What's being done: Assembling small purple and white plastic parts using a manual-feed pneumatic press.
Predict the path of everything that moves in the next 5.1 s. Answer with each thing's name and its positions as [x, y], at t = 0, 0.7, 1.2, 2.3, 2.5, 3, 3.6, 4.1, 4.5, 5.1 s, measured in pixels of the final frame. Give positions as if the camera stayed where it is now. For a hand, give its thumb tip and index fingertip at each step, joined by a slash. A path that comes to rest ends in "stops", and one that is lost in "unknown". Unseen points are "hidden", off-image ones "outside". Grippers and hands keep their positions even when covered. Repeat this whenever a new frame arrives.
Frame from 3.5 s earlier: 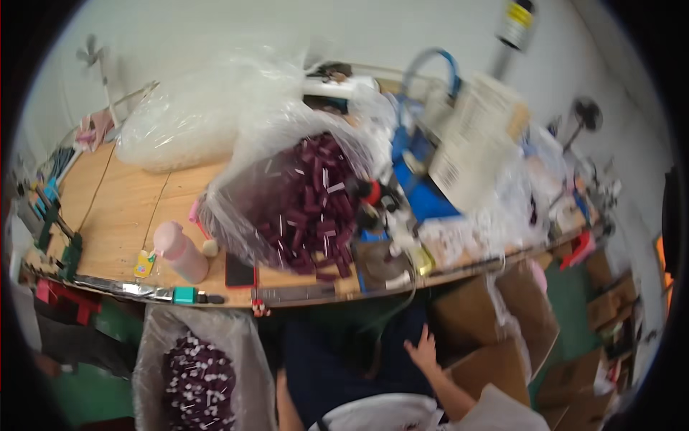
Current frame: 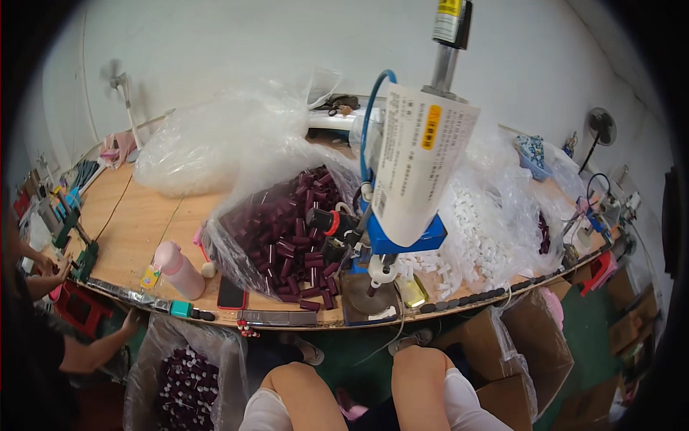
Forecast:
clear plastic bag of white parts: [458, 221] [458, 221] [397, 165] [439, 168] [415, 181] [390, 192] [410, 193] [409, 179] [406, 188] [404, 189]
right hand: [493, 392]/[510, 376] [484, 285]/[486, 281] [407, 165]/[410, 166] [471, 128]/[468, 124] [414, 152]/[425, 117] [411, 154]/[407, 157] [429, 152]/[447, 142] [430, 145]/[424, 147] [446, 154]/[452, 150] [415, 169]/[407, 165]

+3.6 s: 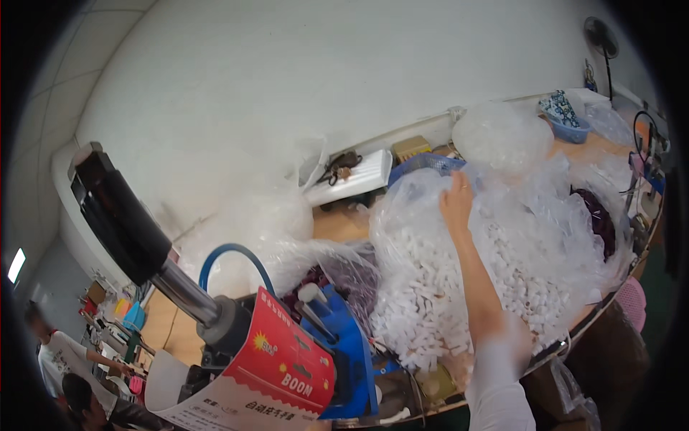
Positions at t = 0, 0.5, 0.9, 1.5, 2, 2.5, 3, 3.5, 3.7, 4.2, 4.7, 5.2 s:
clear plastic bag of white parts: [422, 264] [400, 264] [415, 258] [398, 275] [410, 270] [413, 279] [418, 277] [364, 429] stops
purple plastic tube: hidden hidden hidden hidden hidden hidden hidden hidden hidden [301, 413] [346, 401] [378, 396]
left hand: [332, 418]/[326, 410] [319, 417]/[314, 409] [323, 413]/[318, 405] [319, 415]/[315, 408] [318, 415]/[315, 408] [317, 417]/[314, 410] [317, 420]/[315, 413] [316, 405]/[315, 397] [310, 403]/[308, 396] [302, 409]/[298, 401] [351, 406]/[345, 395] [389, 393]/[382, 385]
right hand: [437, 192]/[453, 170] [425, 195]/[420, 199] [457, 185]/[463, 176] [420, 232]/[408, 230] [427, 204]/[438, 180] [437, 222]/[431, 212] [441, 210]/[449, 195] [460, 351]/[457, 343] [481, 400]/[479, 397] [483, 429]/[481, 425] [508, 375]/[509, 368] [522, 325]/[523, 312]

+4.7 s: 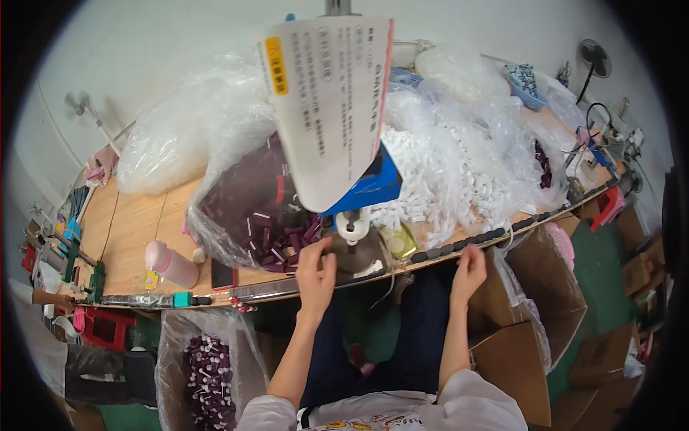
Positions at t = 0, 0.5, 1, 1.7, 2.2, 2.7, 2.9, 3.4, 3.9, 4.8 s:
purple plastic tube: [325, 250] [354, 248] [350, 230] [246, 376] hidden hidden hidden hidden hidden hidden
small white plastic insert: hidden hidden hidden hidden hidden hidden hidden [470, 219] [480, 222] [369, 240]
left hand: [330, 256]/[324, 243] [366, 244]/[358, 236] [362, 235]/[351, 224] [260, 378]/[253, 383] [258, 371]/[250, 375] [312, 268]/[303, 261] [322, 261]/[311, 249] [345, 247]/[342, 232] [354, 254]/[353, 239] [361, 256]/[355, 240]
right hand: [466, 252]/[466, 246] [475, 213]/[477, 202] [394, 218]/[388, 207] [433, 208]/[434, 198] [418, 228]/[420, 222] [356, 250]/[356, 237] [353, 252]/[354, 240] [471, 218]/[468, 211] [469, 222]/[470, 217] [364, 244]/[360, 235]

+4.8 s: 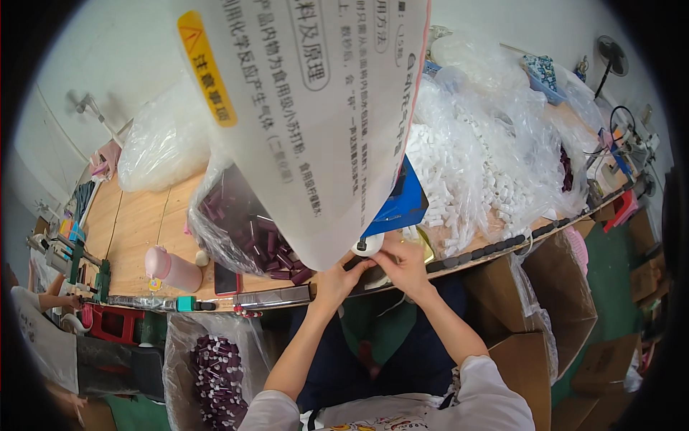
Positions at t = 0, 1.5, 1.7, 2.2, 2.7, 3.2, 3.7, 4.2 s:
small white plastic insert: [379, 250] [421, 225] [386, 240] hidden hidden hidden hidden hidden
small white plastic insert: hidden hidden hidden hidden hidden [413, 237] [392, 241] [372, 248]
left hand: [370, 265]/[363, 247] [367, 263]/[361, 248] [374, 255]/[365, 241] [229, 347]/[216, 339] [308, 263]/[305, 253] [372, 262]/[363, 243] [364, 258]/[354, 244] [369, 263]/[363, 252]
right hand: [374, 254]/[370, 244] [416, 230]/[414, 219] [384, 248]/[384, 241] [365, 259]/[365, 249] [497, 217]/[498, 210] [412, 253]/[413, 246] [396, 244]/[395, 233] [372, 258]/[364, 252]

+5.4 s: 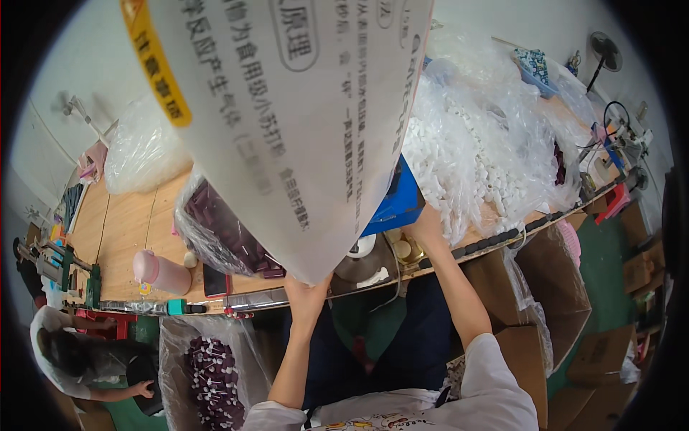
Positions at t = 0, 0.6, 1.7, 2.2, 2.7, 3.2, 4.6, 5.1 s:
purple plastic tube: hidden hidden [298, 285] [342, 262] [344, 260] [294, 274] hidden hidden
purple plastic tube: hidden hidden hidden hidden hidden hidden [282, 259] [308, 256]
small white plastic insert: hidden hidden hidden [429, 217] [378, 238] hidden hidden hidden
left hand: [339, 269]/[321, 244] [359, 255]/[350, 241] [310, 282]/[309, 264] [355, 260]/[348, 244] [362, 262]/[354, 248] [359, 269]/[346, 247] [284, 267]/[274, 265] [318, 252]/[313, 243]
right hand: [390, 217]/[406, 216] [382, 224]/[379, 214] [503, 197]/[508, 186] [443, 219]/[443, 211] [383, 239]/[383, 233] [396, 232]/[397, 226] [359, 254]/[363, 248] [467, 196]/[467, 195]

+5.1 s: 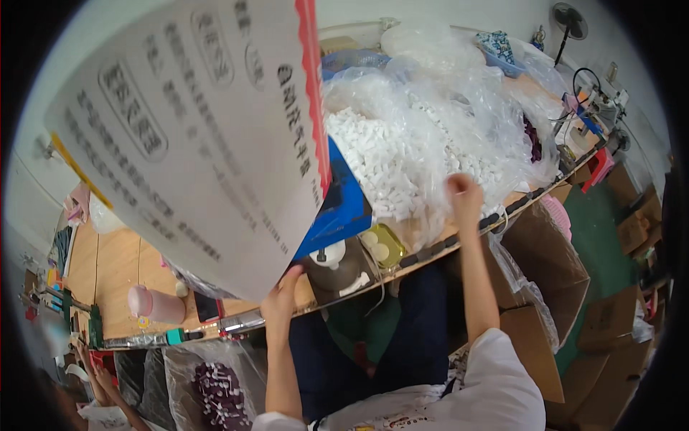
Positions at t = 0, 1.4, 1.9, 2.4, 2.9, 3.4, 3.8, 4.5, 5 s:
purple plastic tube: [289, 272] hidden hidden hidden [325, 273] hidden hidden [322, 272] hidden
small white plastic insert: [452, 185] [344, 254] hidden hidden hidden hidden hidden hidden hidden
small white plastic insert: hidden hidden hidden hidden [409, 210] [418, 206] [414, 208] [356, 245] [362, 240]
left hand: [297, 266]/[292, 258] [342, 269]/[334, 259] [341, 272]/[327, 273] [342, 269]/[333, 258] stops
right hand: [439, 189]/[439, 189] [345, 263]/[337, 258] [398, 216]/[395, 209] [403, 219]/[407, 213] [403, 216]/[407, 208] [412, 210]/[416, 202] [409, 213]/[413, 205] [362, 249]/[360, 239] [356, 234]/[352, 224]

